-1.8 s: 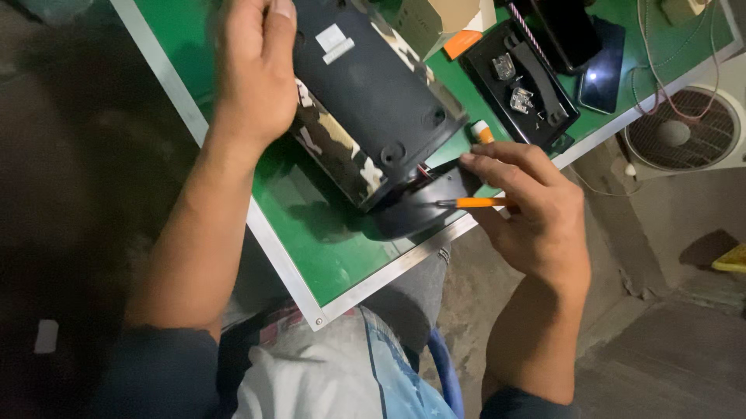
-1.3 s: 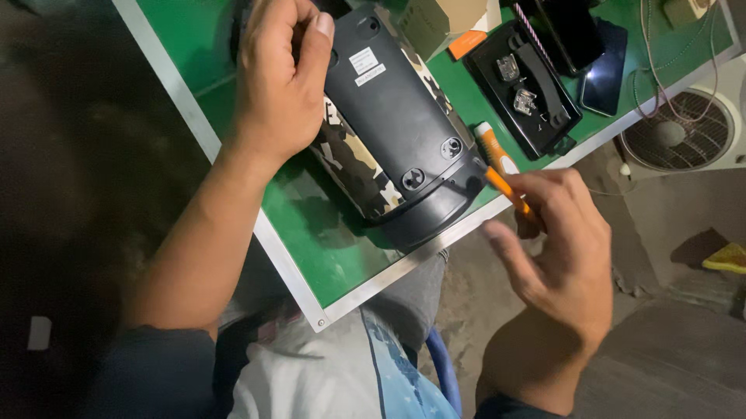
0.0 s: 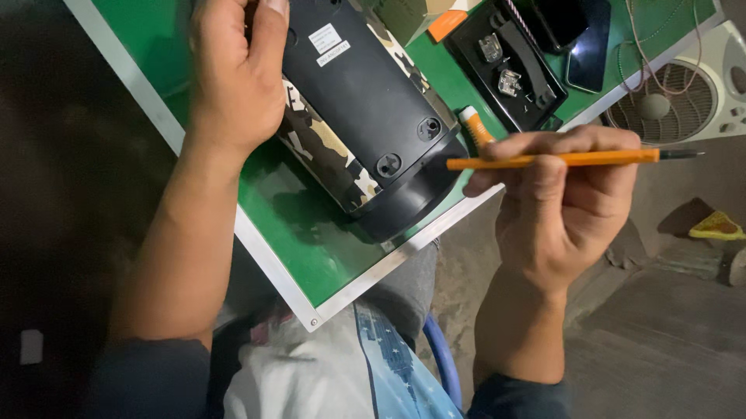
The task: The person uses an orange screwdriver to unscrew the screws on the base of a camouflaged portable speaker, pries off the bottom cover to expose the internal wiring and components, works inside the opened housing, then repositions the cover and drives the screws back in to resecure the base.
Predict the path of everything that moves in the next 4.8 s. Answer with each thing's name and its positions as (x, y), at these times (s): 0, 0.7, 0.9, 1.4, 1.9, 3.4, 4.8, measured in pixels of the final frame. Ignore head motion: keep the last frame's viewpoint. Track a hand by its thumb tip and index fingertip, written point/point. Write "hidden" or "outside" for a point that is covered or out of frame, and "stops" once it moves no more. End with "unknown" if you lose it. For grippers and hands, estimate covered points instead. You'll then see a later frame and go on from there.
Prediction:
thin orange screwdriver shaft: (565, 158) (521, 182) (520, 184) (503, 215) (508, 192) (497, 208) (505, 197)
left hand: outside/(274, 15) (285, 1)/(276, 25) (281, 1)/(271, 28) (269, 2)/(268, 30) outside/(259, 28) outside/(261, 15) outside/(268, 17)
right hand: (552, 159)/(558, 152) (481, 162)/(510, 151) (490, 171)/(522, 169) (494, 209)/(525, 197) (515, 189)/(539, 185) (490, 206)/(517, 197) (510, 199)/(525, 190)

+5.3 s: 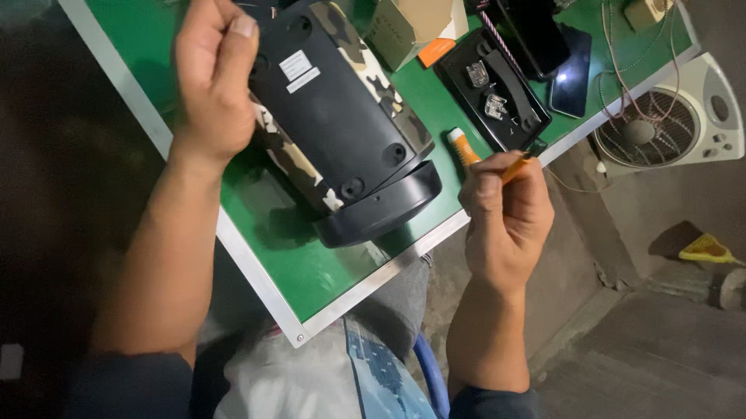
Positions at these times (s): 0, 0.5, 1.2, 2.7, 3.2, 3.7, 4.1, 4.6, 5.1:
camouflage portable speaker: (329, 114) (330, 115) (331, 121) (335, 128) (336, 128) (331, 115) (345, 114) (347, 131) (358, 121)
thin orange screwdriver shaft: (515, 168) (535, 138) (507, 104) (498, 115) (523, 125) (456, 184) (461, 181) (337, 34) outside
left hand: (246, 22)/(253, 42) (247, 26)/(249, 52) (273, 24)/(255, 56) (296, 32)/(260, 68) (286, 30)/(259, 70) (271, 23)/(260, 57) (256, 56)/(268, 58) (278, 71)/(282, 72) (278, 64)/(281, 67)
right hand: (504, 176)/(490, 178) (519, 136)/(497, 136) (469, 110)/(453, 127) (489, 117)/(465, 133) (532, 125)/(501, 134) (417, 212)/(439, 167) (408, 211)/(437, 149) (314, 92)/(363, 22) (365, 12)/outside

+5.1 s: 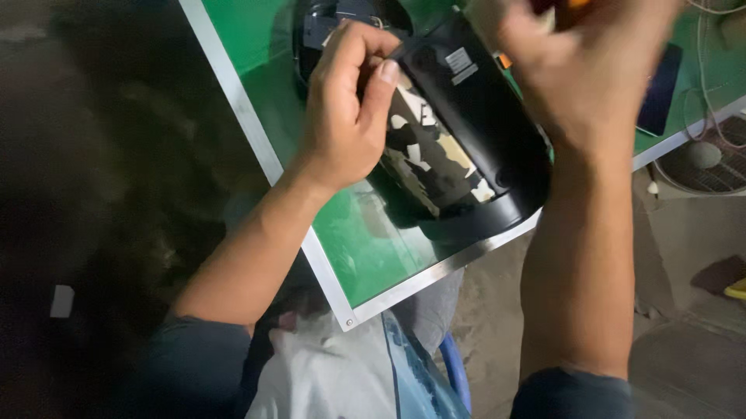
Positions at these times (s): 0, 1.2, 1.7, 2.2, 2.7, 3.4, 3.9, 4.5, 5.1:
camouflage portable speaker: (457, 122) (464, 138) (467, 141) (463, 139) (468, 138) (470, 138) (457, 118) (444, 110) (426, 113)
black speaker end cap: (487, 216) (477, 230) (479, 225) (493, 215) (501, 213) (494, 223) (500, 219) (495, 222) (497, 211)
thin orange screwdriver shaft: (577, 3) (483, 29) (501, 27) (478, 42) (470, 64) (489, 51) (512, 238) (504, 246) (520, 238)
left hand: (388, 54)/(390, 57) (396, 53)/(400, 33) (404, 49)/(406, 44) (413, 62)/(412, 47) (413, 69)/(416, 44) (413, 69)/(407, 52) (401, 61)/(391, 47) (370, 51)/(364, 35) (348, 50)/(346, 36)
right hand: (497, 12)/outside (441, 74)/(481, 18) (445, 66)/(487, 22) (440, 110)/(483, 35) (446, 102)/(480, 40) (444, 113)/(496, 34) (449, 259)/(541, 176) (454, 259)/(541, 182) (461, 260)/(551, 160)

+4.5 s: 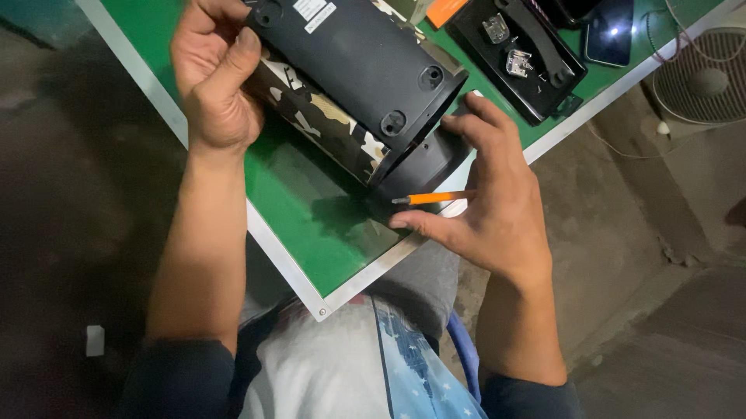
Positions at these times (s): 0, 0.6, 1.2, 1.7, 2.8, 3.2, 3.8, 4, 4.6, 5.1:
camouflage portable speaker: (350, 76) (334, 83) (312, 99) (327, 96) (363, 117) (364, 117) (358, 114) (354, 118) (353, 121) (363, 127)
black speaker end cap: (422, 175) (425, 164) (415, 177) (415, 171) (445, 189) (394, 229) (391, 230) (392, 231) (389, 236) (382, 231)
thin orange screwdriver shaft: (437, 197) (455, 185) (462, 198) (457, 198) outside (452, 21) (449, 37) (448, 40) (450, 39) (455, 33)
left hand: (252, 34)/(241, 20) (229, 39)/(223, 25) (204, 79)/(201, 71) (346, 174)/(226, 35) (336, 100)/(287, 43) (335, 33)/(339, 2) outside outside outside/(329, 9) (375, 65)/outside
right hand: (393, 222)/(456, 122) (403, 221)/(466, 98) (407, 214)/(449, 114) (405, 213)/(445, 116) (359, 31)/outside (390, 32)/(407, 27) (395, 36)/(427, 31) (391, 39)/(427, 31) (391, 43)/(421, 33) (390, 32)/(411, 33)

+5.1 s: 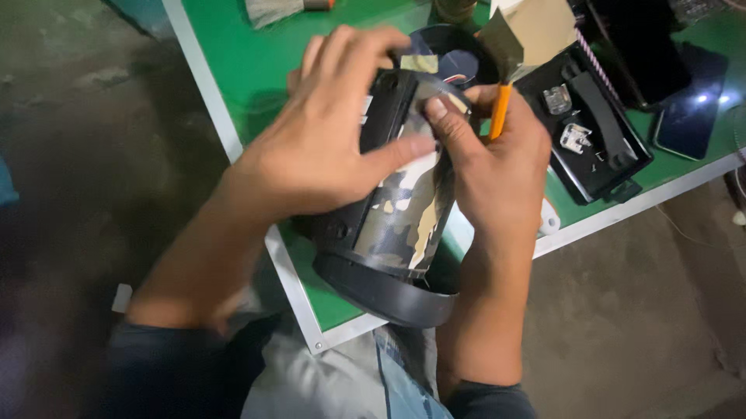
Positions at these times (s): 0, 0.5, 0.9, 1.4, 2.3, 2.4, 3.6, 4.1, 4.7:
camouflage portable speaker: (387, 186) (369, 195) (369, 210) (366, 216) (327, 164) (328, 164) (369, 204) (371, 192) (365, 176)
black speaker end cap: (382, 293) (386, 295) (398, 285) (384, 281) (393, 302) (395, 304) (377, 308) (373, 305) (392, 289)
thin orange screwdriver shaft: (501, 111) (514, 125) (493, 109) (479, 119) (515, 138) (518, 144) (502, 162) (500, 170) (492, 142)
left hand: (408, 133)/(395, 57) (405, 145)/(392, 73) (435, 154)/(418, 67) (434, 152)/(413, 73) (474, 138)/(447, 110) (474, 142)/(452, 114) (447, 186)/(454, 124) (369, 100)/(393, 65) (377, 74)/(371, 71)
right hand: (434, 99)/(456, 101) (447, 114)/(459, 121) (469, 100)/(463, 117) (458, 103)/(445, 115) (464, 119)/(443, 105) (465, 118)/(444, 108) (477, 136)/(450, 128) (474, 140)/(456, 137) (471, 99)/(466, 99)

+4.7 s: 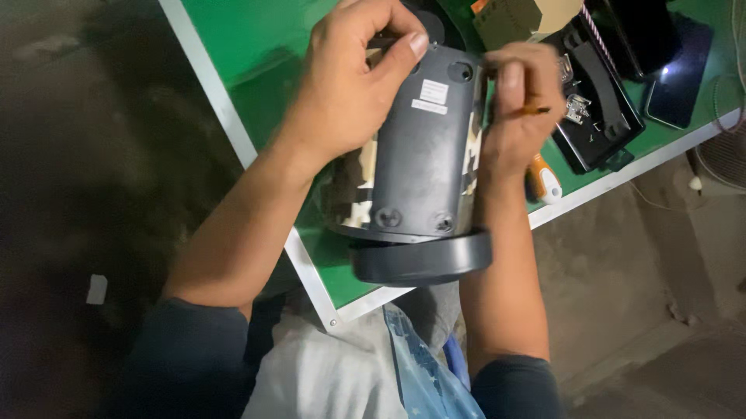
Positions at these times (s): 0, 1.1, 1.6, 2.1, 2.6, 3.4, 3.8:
camouflage portable speaker: (408, 145) (380, 128) stops
black speaker end cap: (422, 260) (429, 241) stops
thin orange screwdriver shaft: (527, 112) (302, 83) (374, 134) (458, 144) (449, 159) (410, 204) (418, 194)
orange and white screwdriver handle: (543, 178) (543, 178) (545, 136) (651, 115) (679, 76) (527, 170) (562, 114)
left hand: (424, 37)/(415, 35) (285, 106)/(312, 73) (382, 135)/(371, 109) (444, 179)/(450, 128) (441, 179)/(449, 152) (414, 204)/(417, 186) (411, 196)/(421, 182)
right hand: (513, 67)/(498, 69) (584, 133)/(624, 99) (533, 154)/(554, 131) (655, 155)/(686, 100) (626, 82)/outside unknown

